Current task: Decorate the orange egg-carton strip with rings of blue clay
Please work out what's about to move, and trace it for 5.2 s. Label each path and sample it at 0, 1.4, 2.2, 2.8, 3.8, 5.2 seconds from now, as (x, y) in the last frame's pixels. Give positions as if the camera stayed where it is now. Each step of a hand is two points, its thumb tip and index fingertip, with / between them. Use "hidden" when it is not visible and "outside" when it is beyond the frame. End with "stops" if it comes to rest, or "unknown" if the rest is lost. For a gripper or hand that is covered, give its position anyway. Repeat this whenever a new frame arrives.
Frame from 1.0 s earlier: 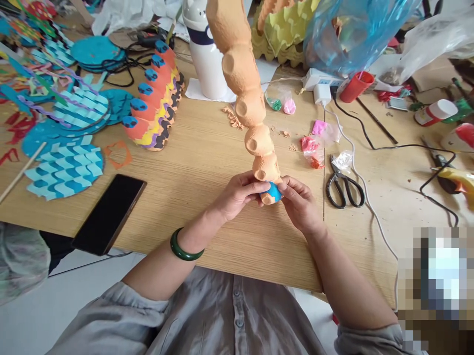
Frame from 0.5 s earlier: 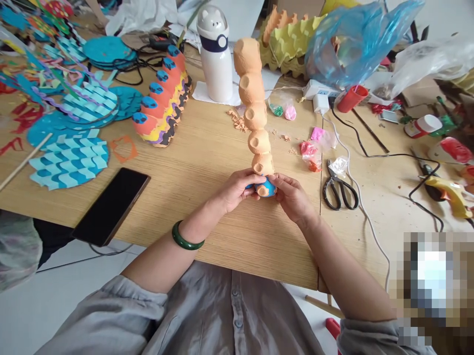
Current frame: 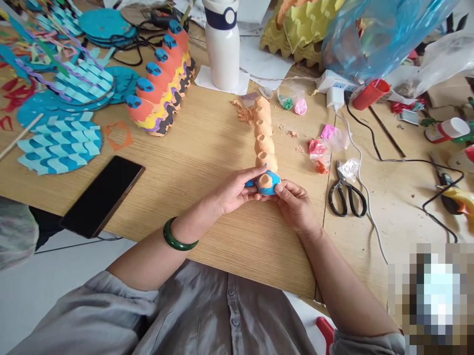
lump of blue clay: (250, 183) (264, 180) (273, 189) (271, 189) (255, 169) (250, 188)
small piece of blue clay: hidden hidden hidden hidden (284, 185) (295, 175)
left hand: (269, 166)/(267, 178) (272, 170)/(283, 154) (280, 181)/(281, 178) (280, 175)/(281, 183) (258, 155)/(264, 165) (265, 181)/(269, 176)
right hand: (276, 186)/(271, 193) (276, 190)/(280, 175) (276, 190)/(276, 186) (278, 190)/(276, 189) (283, 187)/(280, 184) (299, 172)/(293, 176)

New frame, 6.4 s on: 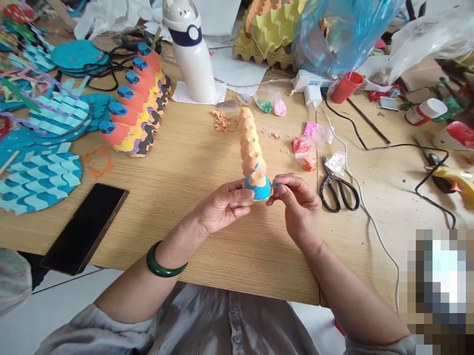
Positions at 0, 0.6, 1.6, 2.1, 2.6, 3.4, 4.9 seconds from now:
orange egg-carton strip: (252, 151) (255, 152) (253, 148) (263, 155) (275, 147) (277, 142) (264, 116)
left hand: (257, 193)/(258, 189) (256, 193)/(257, 190) (261, 195)/(264, 193) (262, 199)/(264, 198) (259, 197)/(267, 193) (262, 185)/(261, 191) (273, 215)/(268, 184)
right hand: (278, 186)/(273, 182) (273, 191)/(272, 184) (276, 187)/(268, 196) (285, 176)/(271, 198) (269, 192)/(267, 197) (263, 192)/(262, 199) (276, 181)/(261, 191)

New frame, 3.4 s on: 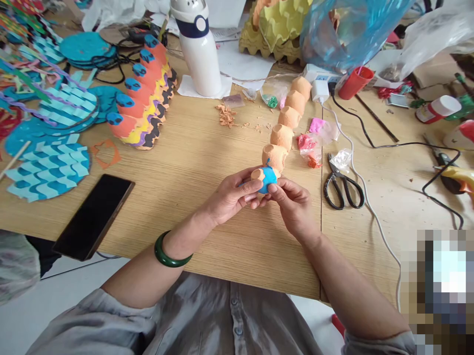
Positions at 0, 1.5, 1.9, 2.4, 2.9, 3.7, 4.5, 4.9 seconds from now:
orange egg-carton strip: (283, 135) (272, 109) (270, 116) (246, 114) (240, 128) (224, 134) (247, 125) (244, 133)
lump of blue clay: hidden (246, 196) (246, 197) (244, 196) hidden hidden (240, 193) (237, 189)
left hand: (266, 179)/(265, 185) (277, 209)/(273, 179) (275, 204)/(278, 178) (265, 180)/(268, 184) (268, 181)/(261, 192) (266, 180)/(262, 190) (262, 180)/(260, 181) (259, 173)/(256, 179)
right hand: (268, 186)/(266, 193) (281, 176)/(265, 186) (280, 177)/(272, 186) (280, 178)/(271, 189) (269, 182)/(266, 195) (264, 187)/(259, 193) (273, 179)/(264, 188) (283, 169)/(270, 182)

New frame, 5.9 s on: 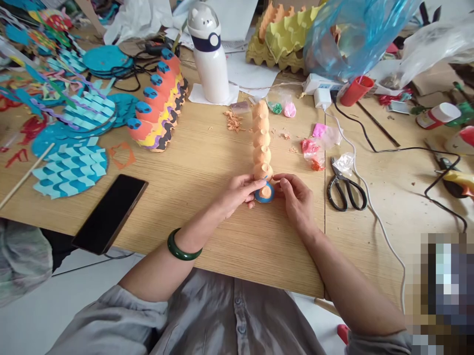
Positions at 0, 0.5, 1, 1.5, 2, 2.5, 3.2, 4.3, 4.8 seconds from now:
lump of blue clay: (241, 183) (234, 176) (262, 192) (271, 185) (271, 185) (267, 187) (263, 180) (245, 167) (236, 174)
left hand: (273, 181)/(266, 186) (243, 149)/(252, 159) (267, 179)/(274, 159) (274, 180)/(276, 179) (274, 179)/(275, 179) (273, 177)/(271, 188) (276, 182)/(269, 183) (259, 161)/(264, 163) (244, 157)/(243, 170)
right hand: (279, 176)/(273, 180) (273, 181)/(268, 188) (259, 199)/(261, 186) (272, 192)/(274, 177) (272, 192)/(273, 180) (271, 194)/(269, 188) (271, 194)/(270, 187) (289, 177)/(281, 179) (282, 175)/(277, 179)

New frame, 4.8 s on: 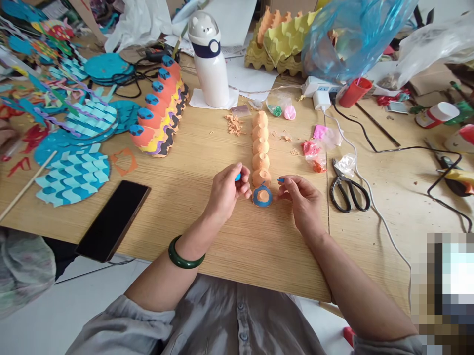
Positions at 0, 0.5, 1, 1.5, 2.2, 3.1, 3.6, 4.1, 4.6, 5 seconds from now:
orange egg-carton strip: (261, 156) (263, 153) (264, 157) (262, 157) (263, 159) (267, 161) (273, 165) (271, 165) (270, 164) (268, 162)
lump of blue clay: (238, 177) (243, 188) (248, 187) (247, 188) (247, 185) (249, 188) (250, 190) stops
small piece of blue clay: (281, 180) (279, 182) (277, 178) (274, 180) (269, 182) (269, 184) (269, 184) (267, 187) (274, 187) (279, 191)
left hand: (247, 161)/(246, 174) (261, 176)/(252, 185) (274, 182)/(265, 192) (274, 180)/(264, 191) (275, 175)/(257, 192) (280, 185)/(267, 199) (281, 189)/(270, 197) (282, 191)/(263, 198) (283, 187)/(266, 198) (277, 182)/(260, 201)
right hand: (284, 178)/(280, 182) (282, 179)/(276, 182) (285, 184)/(276, 175) (276, 193)/(268, 176) (293, 175)/(287, 166) (282, 181)/(280, 173) (290, 179)/(279, 173) (283, 182)/(277, 176) (286, 178)/(279, 173) (287, 179)/(281, 174)

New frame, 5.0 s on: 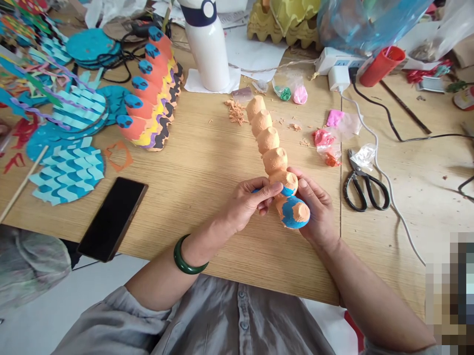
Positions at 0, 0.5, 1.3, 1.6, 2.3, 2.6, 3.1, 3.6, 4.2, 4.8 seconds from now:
orange egg-carton strip: (274, 158) (283, 155) (292, 162) (290, 167) (280, 158) (271, 158) (284, 146) (284, 150) (283, 162) (296, 159)
small piece of blue clay: (287, 191) (286, 185) hidden hidden (283, 188) (279, 184) (284, 194) (284, 200) (288, 191) (281, 191)
left hand: (286, 182)/(265, 201) (288, 187)/(277, 196) (292, 196)/(281, 180) (292, 197)/(279, 186) (291, 192)/(279, 197) (292, 190)/(268, 200) (300, 200)/(278, 206) (290, 191)/(272, 206) (295, 204)/(280, 200) (291, 195)/(283, 197)
right hand: (297, 177)/(289, 171) (302, 175)/(296, 167) (296, 187)/(290, 177) (292, 192)/(286, 180) (299, 178)/(298, 161) (292, 180)/(284, 171) (301, 171)/(281, 193) (297, 176)/(278, 193) (303, 172)/(290, 187) (301, 179)/(293, 199)

